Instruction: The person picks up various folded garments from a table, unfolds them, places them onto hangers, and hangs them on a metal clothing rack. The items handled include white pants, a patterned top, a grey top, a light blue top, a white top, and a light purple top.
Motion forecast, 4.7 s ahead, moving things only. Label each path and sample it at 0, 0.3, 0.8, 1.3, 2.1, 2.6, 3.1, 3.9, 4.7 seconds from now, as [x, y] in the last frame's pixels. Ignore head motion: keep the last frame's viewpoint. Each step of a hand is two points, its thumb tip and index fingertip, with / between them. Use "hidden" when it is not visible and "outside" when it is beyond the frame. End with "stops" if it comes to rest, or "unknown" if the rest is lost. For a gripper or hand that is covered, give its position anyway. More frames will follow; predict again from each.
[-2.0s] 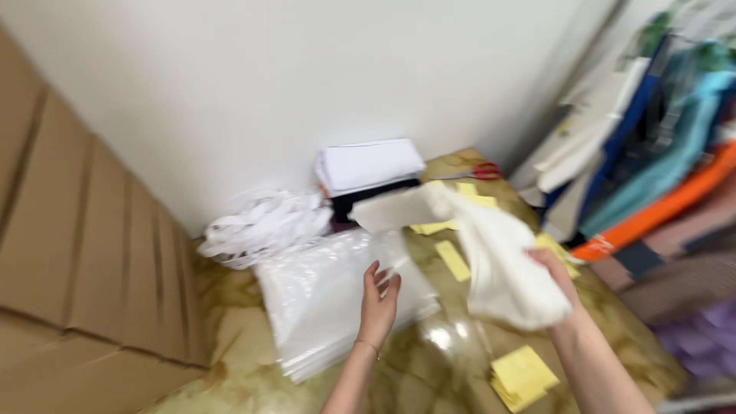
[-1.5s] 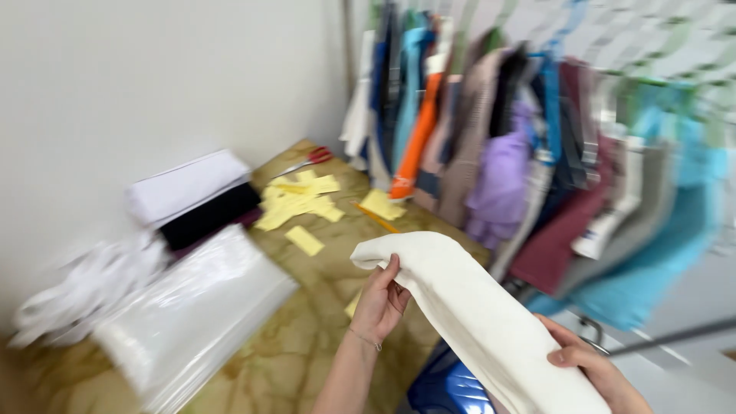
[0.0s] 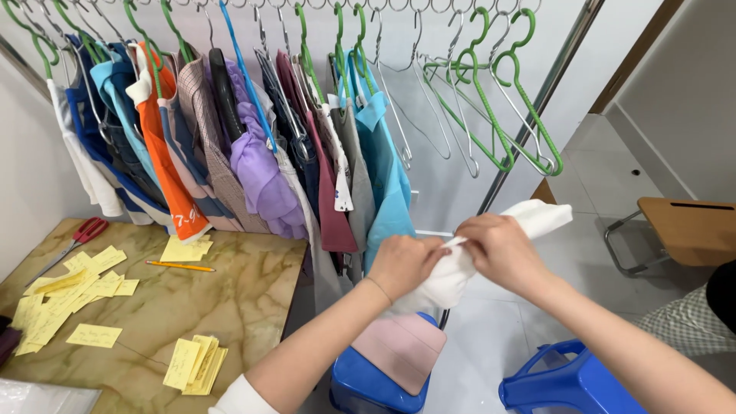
cream white T-shirt: [460, 262] [461, 263] [469, 252] [453, 234] [459, 301] [439, 283] [457, 365] [443, 346] [360, 267]
left hand: [441, 252]/[439, 252] [423, 266]/[423, 263] [377, 176]/[386, 184] [390, 150]/[369, 151] [440, 219]/[460, 242] [422, 204]/[434, 188] [450, 302]/[442, 307] [445, 267]/[441, 275] [341, 188]/[344, 181]
right hand: [466, 242]/[458, 241] [495, 215]/[487, 212] [572, 203]/[549, 192] [534, 153]/[522, 170] [510, 312]/[507, 284] [486, 337]/[482, 322] [460, 357]/[442, 326] [463, 299]/[453, 288] [390, 129]/[395, 119]

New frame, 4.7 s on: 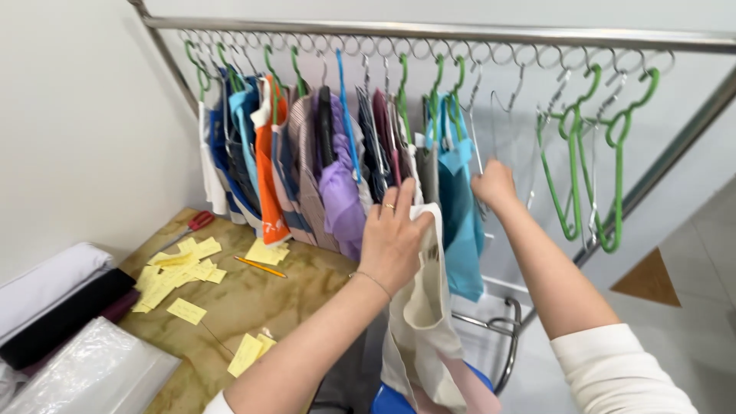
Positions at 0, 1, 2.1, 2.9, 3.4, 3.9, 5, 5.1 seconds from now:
cream white T-shirt: [423, 310] [447, 313] [461, 353] [427, 331] [524, 379] [629, 378] [453, 111] [450, 135]
silver wire hanger: [475, 149] [564, 381] [597, 381] [521, 308] [610, 324] hidden [492, 115] [492, 115]
left hand: [417, 228]/[422, 222] [417, 250]/[428, 231] [485, 276]/[446, 273] [406, 232]/[370, 247] [462, 248]/[431, 261] [512, 302]/[495, 278] [496, 277]/[494, 268] [482, 297]/[484, 289]
right hand: [474, 172]/[481, 162] outside outside [620, 393]/[623, 387] [662, 372]/[656, 365] outside [488, 186]/[493, 158] [497, 208]/[503, 196]

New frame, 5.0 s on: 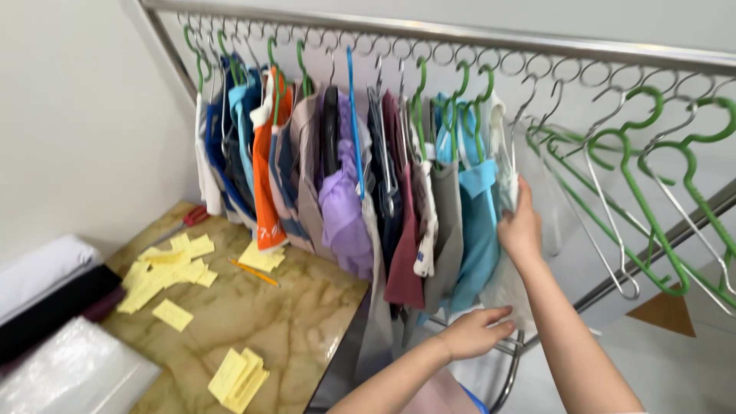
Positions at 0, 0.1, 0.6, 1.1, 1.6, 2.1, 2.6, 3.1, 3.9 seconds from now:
cream white T-shirt: [508, 219] [492, 229] outside stops
pale lavender collared shirt: [44, 274] [44, 274] [44, 274] [44, 274] [44, 274] [38, 252] [192, 235] [390, 358] outside
left hand: [512, 325]/[509, 309] [494, 345]/[495, 331] [295, 392]/[300, 374] outside outside outside [43, 394]/[12, 377] [299, 376]/[304, 335] outside/[571, 391]
right hand: [509, 213]/[517, 182] [516, 238]/[524, 224] [393, 356]/[390, 347] [154, 374]/[153, 372] [33, 336]/[35, 295] [94, 238]/[108, 241] [189, 226]/[198, 218] [448, 344]/[438, 346] outside

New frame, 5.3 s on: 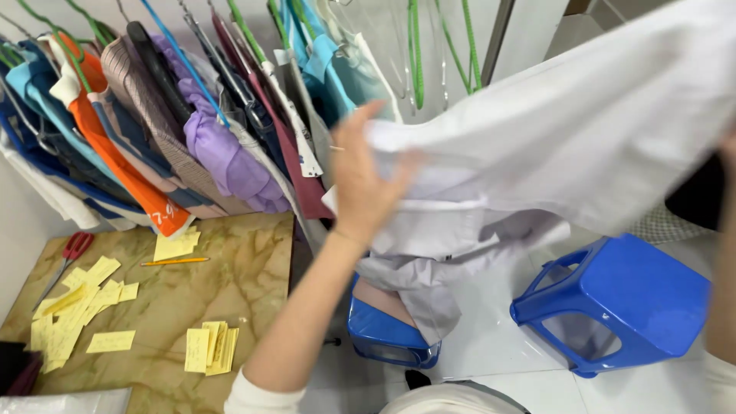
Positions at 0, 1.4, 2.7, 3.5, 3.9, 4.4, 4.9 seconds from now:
pale lavender collared shirt: [506, 173] [455, 296] [385, 226] [405, 228] [404, 213] [397, 231] [406, 252]
thin silver wire hanger: [397, 52] [397, 52] [377, 40] [387, 28] [377, 22] [417, 83] [466, 233]
left hand: [423, 145]/[383, 102] [424, 248]/[403, 244] [341, 175]/[349, 170] [368, 173]/[375, 157] [358, 182]/[365, 165] [340, 188]/[350, 168] [358, 197]/[372, 189]
right hand: [706, 31]/outside [464, 208]/[441, 175] [375, 62]/[387, 60] [404, 43]/[392, 23] [398, 46]/[385, 21] [442, 134]/[430, 104] [515, 270]/[494, 242]

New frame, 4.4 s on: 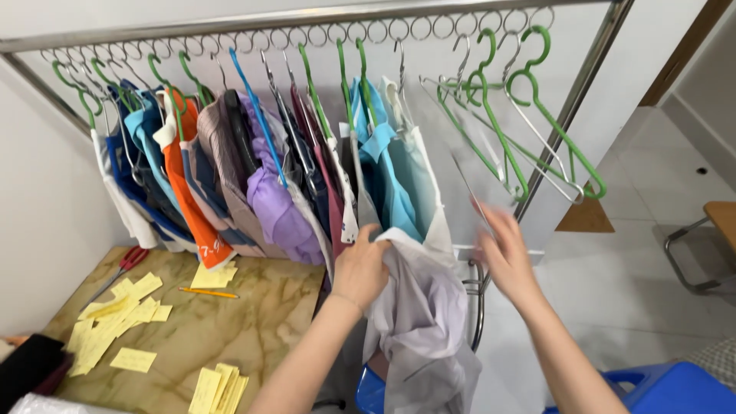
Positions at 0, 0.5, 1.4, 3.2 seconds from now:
pale lavender collared shirt: [423, 322] [429, 349] [438, 367] [626, 364]
thin silver wire hanger: [466, 184] [497, 348] [519, 332] outside
left hand: [373, 264]/[387, 246] [389, 279]/[404, 272] [406, 297]/[375, 299] [496, 283]/[487, 257]
right hand: [484, 234]/[476, 201] [548, 400]/[527, 359] [622, 324]/[568, 328] outside

